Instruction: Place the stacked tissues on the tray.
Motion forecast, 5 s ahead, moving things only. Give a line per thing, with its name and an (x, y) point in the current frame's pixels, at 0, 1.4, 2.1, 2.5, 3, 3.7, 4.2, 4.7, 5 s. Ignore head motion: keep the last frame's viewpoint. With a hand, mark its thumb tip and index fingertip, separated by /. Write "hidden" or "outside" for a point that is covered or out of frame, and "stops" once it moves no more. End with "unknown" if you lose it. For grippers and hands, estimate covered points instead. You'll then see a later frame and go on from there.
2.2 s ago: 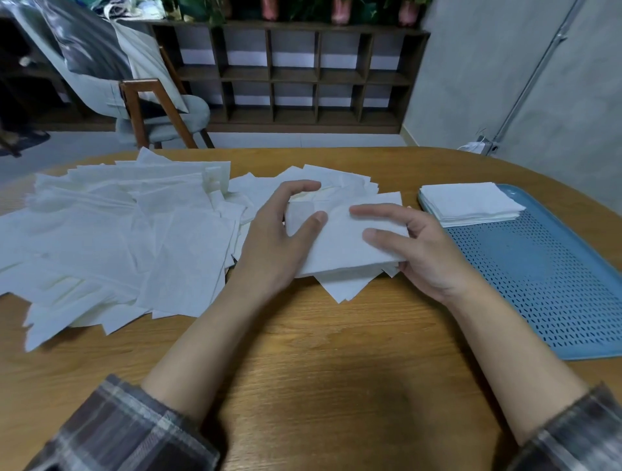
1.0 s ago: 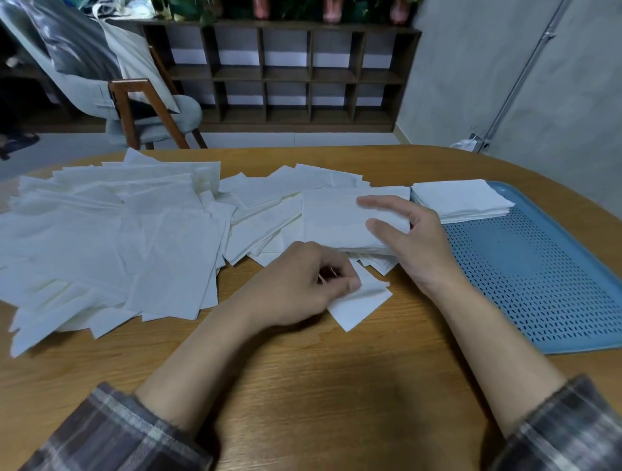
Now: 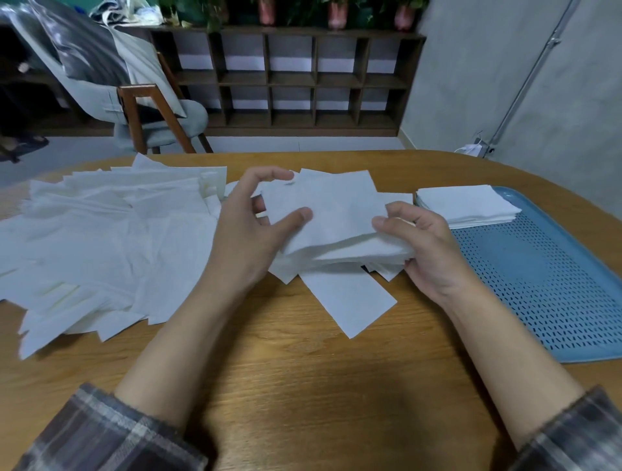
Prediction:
thick stack of white tissues: (358, 241) (345, 233) (359, 221) (357, 222) (374, 216) (349, 242) (360, 226) (348, 230) (377, 208)
white tissue: (348, 296) (348, 296) (358, 310) (358, 297) (345, 249) (347, 233) hidden hidden hidden
left hand: (308, 210)/(292, 180) (329, 224)/(311, 175) (362, 310)/(374, 279) (369, 292)/(352, 287) (351, 250)/(337, 230) (331, 226)/(331, 219) (312, 195)/(301, 187) (333, 224)/(312, 179) (319, 260)/(314, 236)
right hand: (376, 223)/(374, 217) (360, 237)/(350, 212) (372, 227)/(368, 194) (380, 207)/(365, 201) (368, 216)/(367, 218) (368, 225)/(359, 199) (383, 212)/(397, 158) (365, 233)/(358, 210) (390, 215)/(388, 188)

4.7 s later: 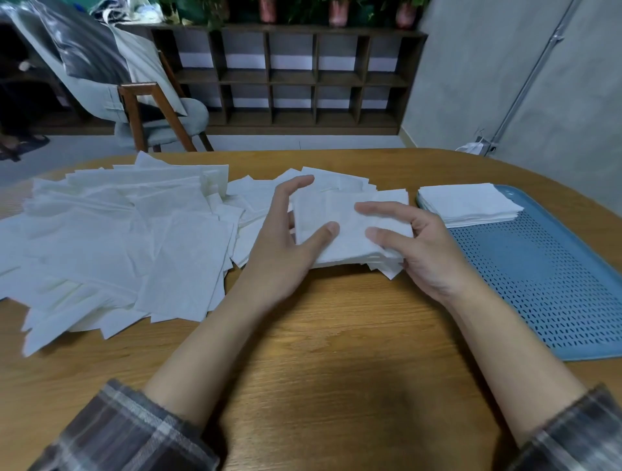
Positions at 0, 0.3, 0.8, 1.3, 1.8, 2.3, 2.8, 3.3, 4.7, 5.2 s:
thick stack of white tissues: (350, 228) (380, 205) (377, 207) (371, 214) (368, 216) (366, 217) (366, 218) (364, 215) (347, 237) (360, 222)
white tissue: hidden (324, 243) (333, 253) (351, 282) (347, 276) (348, 285) (350, 289) (334, 239) (347, 227) hidden
left hand: (335, 222)/(315, 177) (321, 258)/(316, 234) (326, 259)/(326, 266) (345, 294)/(349, 300) (339, 268)/(340, 276) (341, 293)/(347, 296) (338, 293)/(343, 295) (322, 229)/(326, 236) (323, 224)/(327, 216) (328, 202)/(309, 189)
right hand: (367, 230)/(360, 208) (392, 213)/(390, 186) (392, 214)/(387, 190) (386, 219)/(379, 196) (385, 224)/(373, 198) (384, 224)/(372, 201) (383, 225)/(370, 204) (378, 222)/(362, 209) (363, 229)/(358, 193) (371, 223)/(391, 163)

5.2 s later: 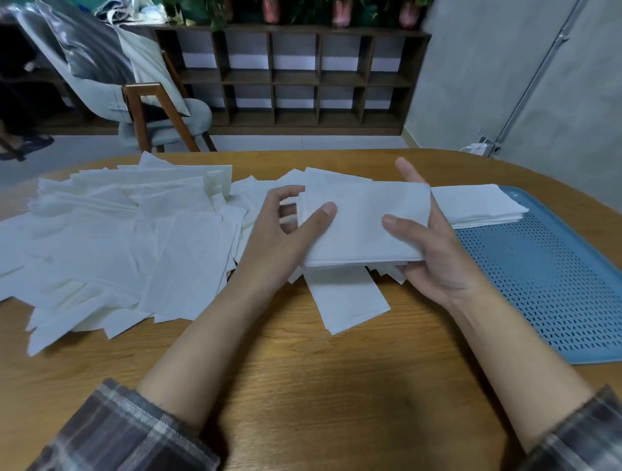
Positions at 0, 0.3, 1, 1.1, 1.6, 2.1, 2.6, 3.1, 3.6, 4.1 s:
thick stack of white tissues: (363, 223) (357, 235) (349, 235) (349, 235) (351, 236) (370, 218) (366, 222) (369, 221) (350, 238) (351, 237)
white tissue: (347, 296) (347, 296) (347, 296) (347, 296) (347, 296) (364, 312) (354, 329) (337, 265) (350, 233) (351, 233)
left hand: (332, 203)/(313, 190) (346, 218)/(322, 182) (315, 203)/(317, 208) (315, 203)/(318, 205) (323, 215)/(321, 182) (357, 297)/(379, 280) (364, 296)/(363, 297) (343, 232)/(336, 225) (325, 217)/(327, 211) (328, 218)/(331, 211)
right hand: (376, 224)/(395, 164) (361, 231)/(395, 165) (369, 233)/(359, 208) (375, 233)/(361, 209) (369, 241)/(359, 215) (386, 221)/(379, 198) (381, 226)/(373, 204) (362, 227)/(354, 232) (370, 231)/(367, 192) (367, 226)/(371, 180)

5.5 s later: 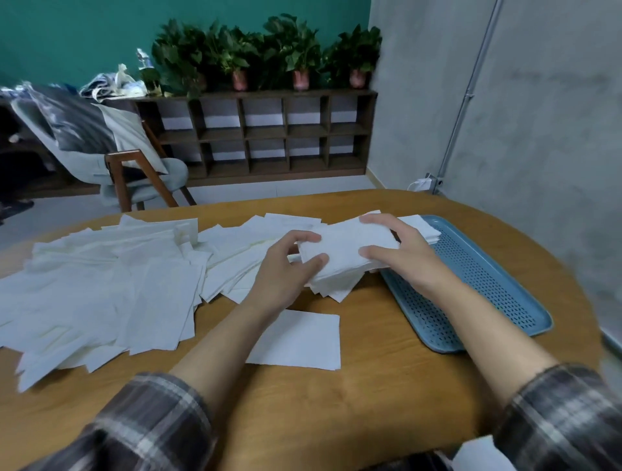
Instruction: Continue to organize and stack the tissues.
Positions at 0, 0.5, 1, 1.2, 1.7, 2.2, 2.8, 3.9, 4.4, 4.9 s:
thick stack of white tissues: (348, 247) (425, 256) (420, 260) (419, 261) (411, 259) (409, 259) (416, 261) stops
thin stack of white tissues: (296, 339) (296, 339) (296, 339) (296, 339) (296, 339) (296, 339) (279, 346) (238, 293) (274, 266) (246, 282)
white tissue: hidden hidden hidden hidden hidden hidden hidden (259, 336) (261, 332) (247, 310)
left hand: (325, 251)/(321, 236) (407, 259)/(398, 244) (401, 259)/(392, 249) (405, 265)/(396, 252) (411, 265)/(392, 237) (417, 262)/(396, 231) (277, 337)/(277, 318) (234, 278)/(231, 268) (261, 322)/(255, 303) (243, 288)/(238, 289)
right hand: (361, 248)/(358, 219) (443, 258)/(439, 235) (436, 260)/(433, 240) (434, 261)/(432, 240) (418, 252)/(414, 232) (416, 247)/(414, 225) (297, 298)/(290, 287) (269, 284)/(266, 281) (300, 260)/(287, 253) (267, 269)/(255, 277)

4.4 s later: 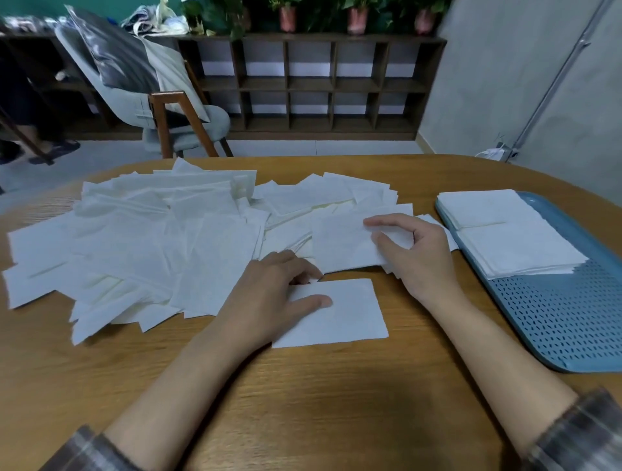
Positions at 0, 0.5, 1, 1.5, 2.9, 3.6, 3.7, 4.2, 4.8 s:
thin stack of white tissues: (358, 237) (336, 257) (323, 272) (322, 274) (385, 233) (358, 236) (350, 241) (350, 241) (340, 245)
white tissue: (332, 313) (325, 288) (323, 280) (325, 277) hidden hidden hidden hidden hidden
white tissue: hidden hidden hidden hidden (336, 276) (336, 329) (334, 328) (335, 326) (335, 305)
left hand: (331, 300)/(322, 277) (317, 260)/(312, 261) (310, 253)/(308, 247) (307, 253)/(304, 251) (311, 299)/(308, 297) (333, 313)/(338, 296) (331, 310)/(331, 298) (327, 301)/(338, 287) (319, 276)/(321, 275)
right hand: (378, 232)/(366, 222) (352, 240)/(332, 247) (340, 251)/(334, 258) (339, 251)/(338, 225) (406, 232)/(393, 222) (377, 235)/(363, 221) (366, 240)/(353, 228) (367, 238)/(353, 226) (367, 226)/(348, 232)

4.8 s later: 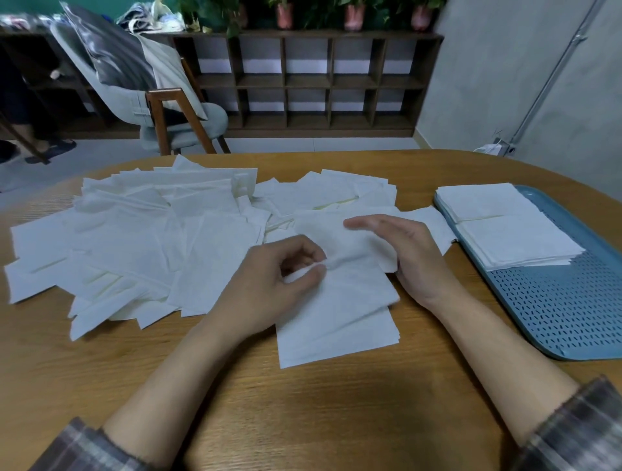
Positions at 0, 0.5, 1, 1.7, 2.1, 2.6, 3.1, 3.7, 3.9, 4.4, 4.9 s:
thin stack of white tissues: (342, 236) (328, 260) (327, 265) (326, 266) (351, 237) (348, 237) (350, 235) (339, 258) (331, 262) (331, 262) (359, 234)
white tissue: (336, 297) (324, 267) (327, 268) hidden hidden hidden hidden hidden hidden hidden hidden
white tissue: (340, 337) (340, 337) (340, 337) (340, 337) (336, 326) (335, 321) (336, 321) (337, 269) (332, 262) (332, 262) hidden
left hand: (320, 269)/(323, 268) (310, 243)/(300, 232) (308, 237)/(306, 234) (311, 244)/(299, 228) (336, 302)/(332, 294) (331, 297)/(333, 290) (330, 297)/(329, 294) (309, 251)/(312, 247) (303, 245)/(312, 239) (305, 246)/(312, 241) (330, 282)/(316, 255)
right hand: (368, 219)/(349, 225) (342, 246)/(333, 237) (350, 234)/(338, 233) (346, 250)/(331, 242) (372, 234)/(357, 217) (368, 234)/(352, 217) (367, 231)/(355, 214) (356, 232)/(352, 224) (340, 249)/(344, 206) (344, 249)/(337, 215) (381, 233)/(361, 215)

